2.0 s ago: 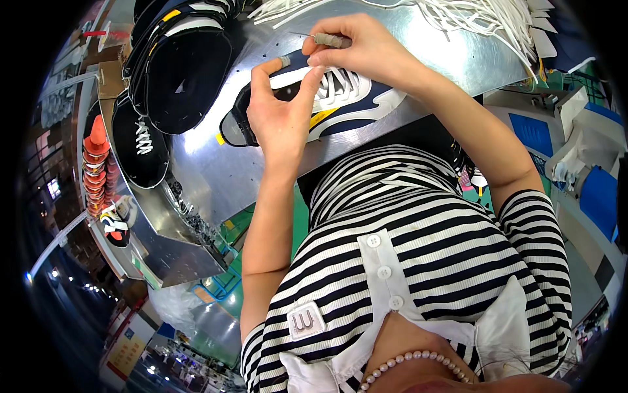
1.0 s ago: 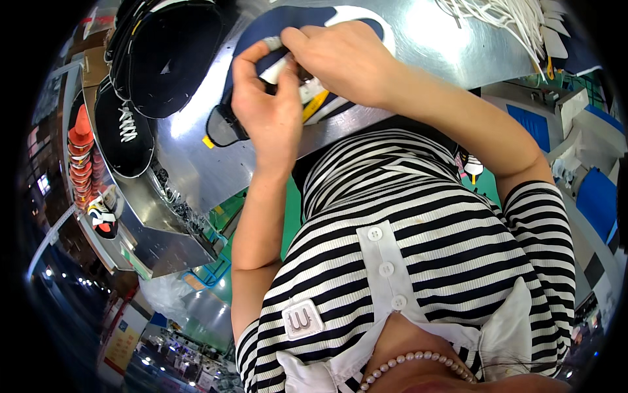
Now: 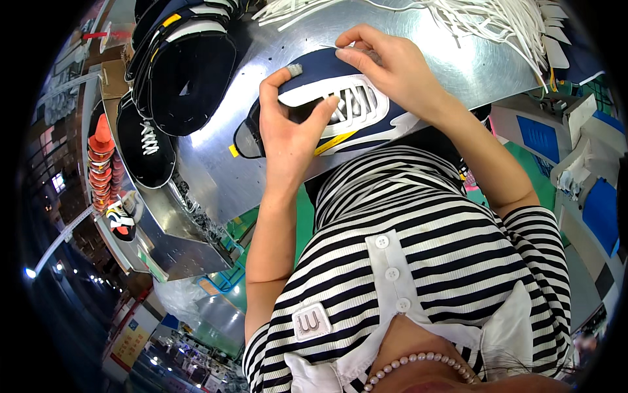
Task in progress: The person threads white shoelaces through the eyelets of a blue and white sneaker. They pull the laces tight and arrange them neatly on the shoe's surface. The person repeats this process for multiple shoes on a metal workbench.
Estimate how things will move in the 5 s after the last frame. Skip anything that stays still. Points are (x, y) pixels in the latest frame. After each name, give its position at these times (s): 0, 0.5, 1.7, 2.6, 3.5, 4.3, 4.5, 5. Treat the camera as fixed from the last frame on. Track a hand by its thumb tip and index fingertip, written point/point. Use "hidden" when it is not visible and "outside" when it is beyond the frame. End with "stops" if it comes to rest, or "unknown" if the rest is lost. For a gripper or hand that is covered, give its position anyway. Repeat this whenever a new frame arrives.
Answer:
navy and white sneaker upper: (329, 106) (331, 108) (321, 104) (327, 88) (328, 82) (337, 101) (337, 109) (332, 114)
lacing hook with taped handle: (361, 53) (348, 56) (341, 94) (386, 109) (385, 104) (414, 68) (378, 51) (372, 67)
white shoelace: (353, 102) (349, 104) (333, 102) (347, 84) (346, 74) (363, 104) stops
left hand: (333, 99)/(297, 73) (322, 95)/(289, 68) (313, 89)/(303, 72) (326, 116)/(311, 101) (338, 99)/(320, 92) (355, 124)/(347, 105) (353, 143)/(340, 136) (361, 115)/(325, 86)
right hand: (344, 55)/(345, 48) (336, 58)/(343, 55) (341, 93)/(330, 86) (365, 120)/(367, 117) (369, 108)/(373, 100) (392, 76)/(389, 61) (357, 66)/(362, 50) (362, 79)/(362, 73)

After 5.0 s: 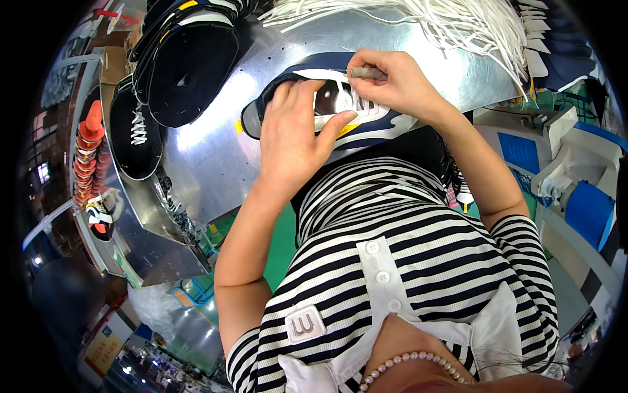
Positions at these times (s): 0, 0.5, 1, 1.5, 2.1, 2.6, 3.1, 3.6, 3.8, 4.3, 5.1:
navy and white sneaker upper: (329, 104) (326, 97) (322, 99) (298, 125) (139, 115) (133, 116) stops
navy and white sneaker upper: hidden hidden hidden (193, 73) (193, 73) (194, 74) (241, 153) (235, 160) (243, 130) (247, 115) (252, 122)
lacing hook with taped handle: (365, 73) (375, 105) (384, 100) (354, 60) hidden hidden hidden (273, 98) (280, 85) (310, 100) (331, 50)
white shoelace: (353, 101) (347, 97) (345, 98) (327, 109) (141, 120) (134, 116) stops
white shoelace: hidden hidden hidden hidden hidden hidden (465, 196) (281, 133) (273, 119) (283, 118) (299, 119)
left hand: (352, 114)/(321, 86) (344, 123)/(322, 87) (335, 124)/(320, 98) (274, 152)/(288, 124) (163, 84)/(157, 80) (174, 120)/(171, 122) (327, 112)/(320, 92) (227, 120)/(259, 137) (231, 101)/(271, 102) (257, 100)/(270, 91) (281, 108)/(279, 93)
right hand: (355, 82)/(355, 78) (363, 115)/(362, 106) (372, 109)/(369, 102) (341, 63)/(338, 70) (339, 3)/outside (317, 2)/outside unknown

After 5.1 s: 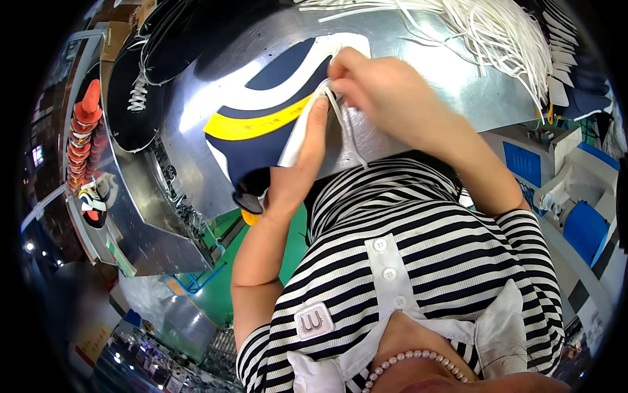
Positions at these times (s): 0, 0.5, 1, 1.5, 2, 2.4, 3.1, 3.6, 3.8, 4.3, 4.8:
navy and white sneaker upper: (289, 113) (300, 82) (224, 11) (327, 89) (331, 93) (329, 94) (337, 93) (333, 90) (328, 73) (330, 85) (322, 88)
lacing hook with taped handle: (386, 50) (402, 24) (404, 42) (405, 63) (390, 49) (390, 47) (393, 100) (493, 56) (436, 50) (433, 57) hidden
white shoelace: (341, 116) (337, 108) (291, 79) (383, 83) (378, 82) (372, 83) (374, 71) (382, 119) (389, 127) (389, 122) (352, 125)
left hand: (322, 102)/(319, 84) (316, 126)/(303, 109) (230, 87)/(211, 65) (335, 112)/(326, 95) (355, 88)/(349, 89) (363, 90)/(351, 92) (361, 101)/(353, 91) (349, 130)/(362, 119) (348, 101)/(350, 91) (341, 83)/(338, 83) (307, 89)/(304, 78)
right hand: (344, 85)/(347, 71) (376, 26)/(377, 13) (389, 171)/(391, 168) (378, 77)/(371, 66) (374, 57)/(370, 43) (368, 51)/(369, 36) (390, 107)/(398, 100) (458, 65)/(450, 52) (405, 64)/(410, 39) (406, 59)/(413, 44) (368, 67)/(382, 49)

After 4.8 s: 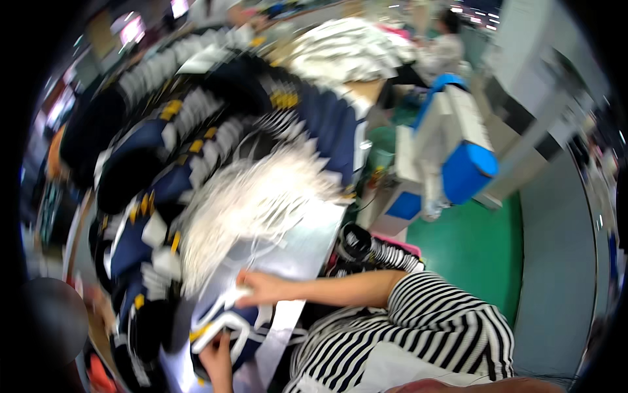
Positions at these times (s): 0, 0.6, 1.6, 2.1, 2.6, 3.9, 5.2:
navy and white sneaker upper: (232, 329) (230, 316) (230, 312) (236, 313) (236, 312) (241, 323) (233, 324)
lacing hook with taped handle: hidden hidden (250, 273) (251, 282) (261, 289) hidden (262, 321)
white shoelace: (267, 334) hidden (259, 302) (259, 302) (261, 307) (240, 311) (243, 313)
small shiny metal spacer plate: hidden hidden (228, 296) (246, 309) (252, 312) hidden (232, 318)
left hand: (226, 334)/(221, 328) (168, 382)/(163, 378) (231, 309)/(222, 305) (235, 298)/(238, 299) (239, 305)/(232, 301) (210, 347)/(208, 336) (252, 330)/(241, 331)
right hand: (240, 302)/(241, 281) (251, 277)/(252, 257) (240, 291)/(236, 283) (245, 295)/(240, 281) (254, 295)/(256, 291) (233, 296)/(234, 290) (259, 321)/(259, 314)

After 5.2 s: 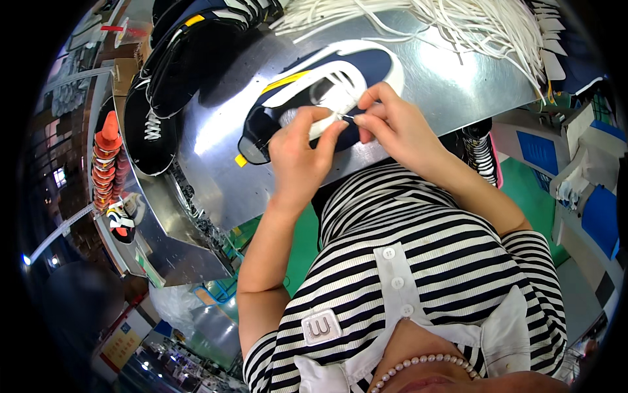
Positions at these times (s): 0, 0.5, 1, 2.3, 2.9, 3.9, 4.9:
navy and white sneaker upper: (322, 100) (329, 112) (327, 115) (320, 122) (329, 113) (309, 95) (304, 76)
lacing hook with taped handle: (363, 120) (362, 116) (360, 111) (362, 105) (391, 96) (372, 123) (387, 176)
white shoelace: (343, 94) (341, 103) (380, 138) (370, 137) (361, 111) (338, 97) (342, 97)
small shiny metal spacer plate: (326, 91) (329, 103) hidden (345, 126) (334, 112) (316, 91) (305, 66)
left hand: (342, 123)/(325, 116) (345, 132)/(333, 125) (350, 146)/(340, 143) (332, 120)/(304, 102) (309, 114)/(292, 92) (333, 121)/(326, 110) (316, 107)/(314, 89)
right hand: (360, 117)/(364, 108) (351, 127)/(355, 111) (355, 122)/(348, 112) (350, 111)/(348, 93) (371, 113)/(383, 98) (352, 138)/(350, 140) (369, 189)/(367, 187)

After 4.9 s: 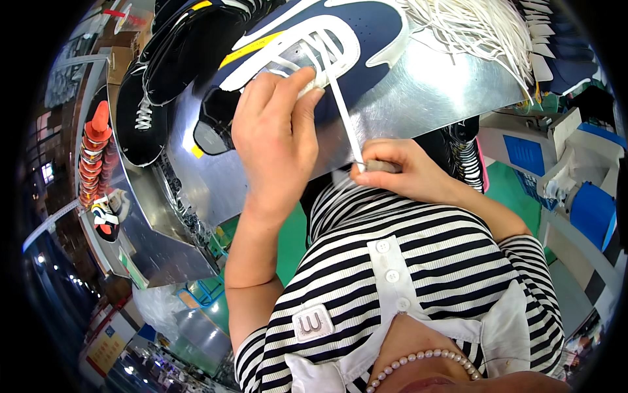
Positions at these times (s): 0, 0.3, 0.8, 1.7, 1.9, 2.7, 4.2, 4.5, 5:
navy and white sneaker upper: (302, 64) (310, 92) (310, 91) (311, 106) (308, 106) (318, 108) (307, 112) (310, 112) (315, 107)
lacing hook with taped handle: (379, 167) (365, 71) (378, 78) (417, 84) (426, 85) hidden hidden (364, 77) (386, 84)
white shoelace: (336, 90) (339, 80) (342, 77) (333, 88) (337, 108) (344, 99) (334, 111) (338, 110) (339, 100)
small shiny metal spacer plate: (304, 55) (319, 77) (323, 77) (315, 95) (314, 100) (328, 101) hidden (328, 113) (325, 99)
left hand: (312, 95)/(311, 76) (326, 103)/(322, 95) (338, 102)/(320, 94) (340, 122)/(328, 118) (330, 126)/(321, 123) (336, 129)/(329, 125) (315, 103)/(293, 84) (316, 108)/(292, 86) (323, 106)/(302, 77)
right hand: (361, 180)/(359, 179) (342, 80)/(340, 71) (354, 81)/(358, 68) (341, 108)/(351, 103) (398, 89)/(400, 65) outside (335, 95)/(339, 82) (346, 87)/(348, 74) (356, 89)/(340, 69)

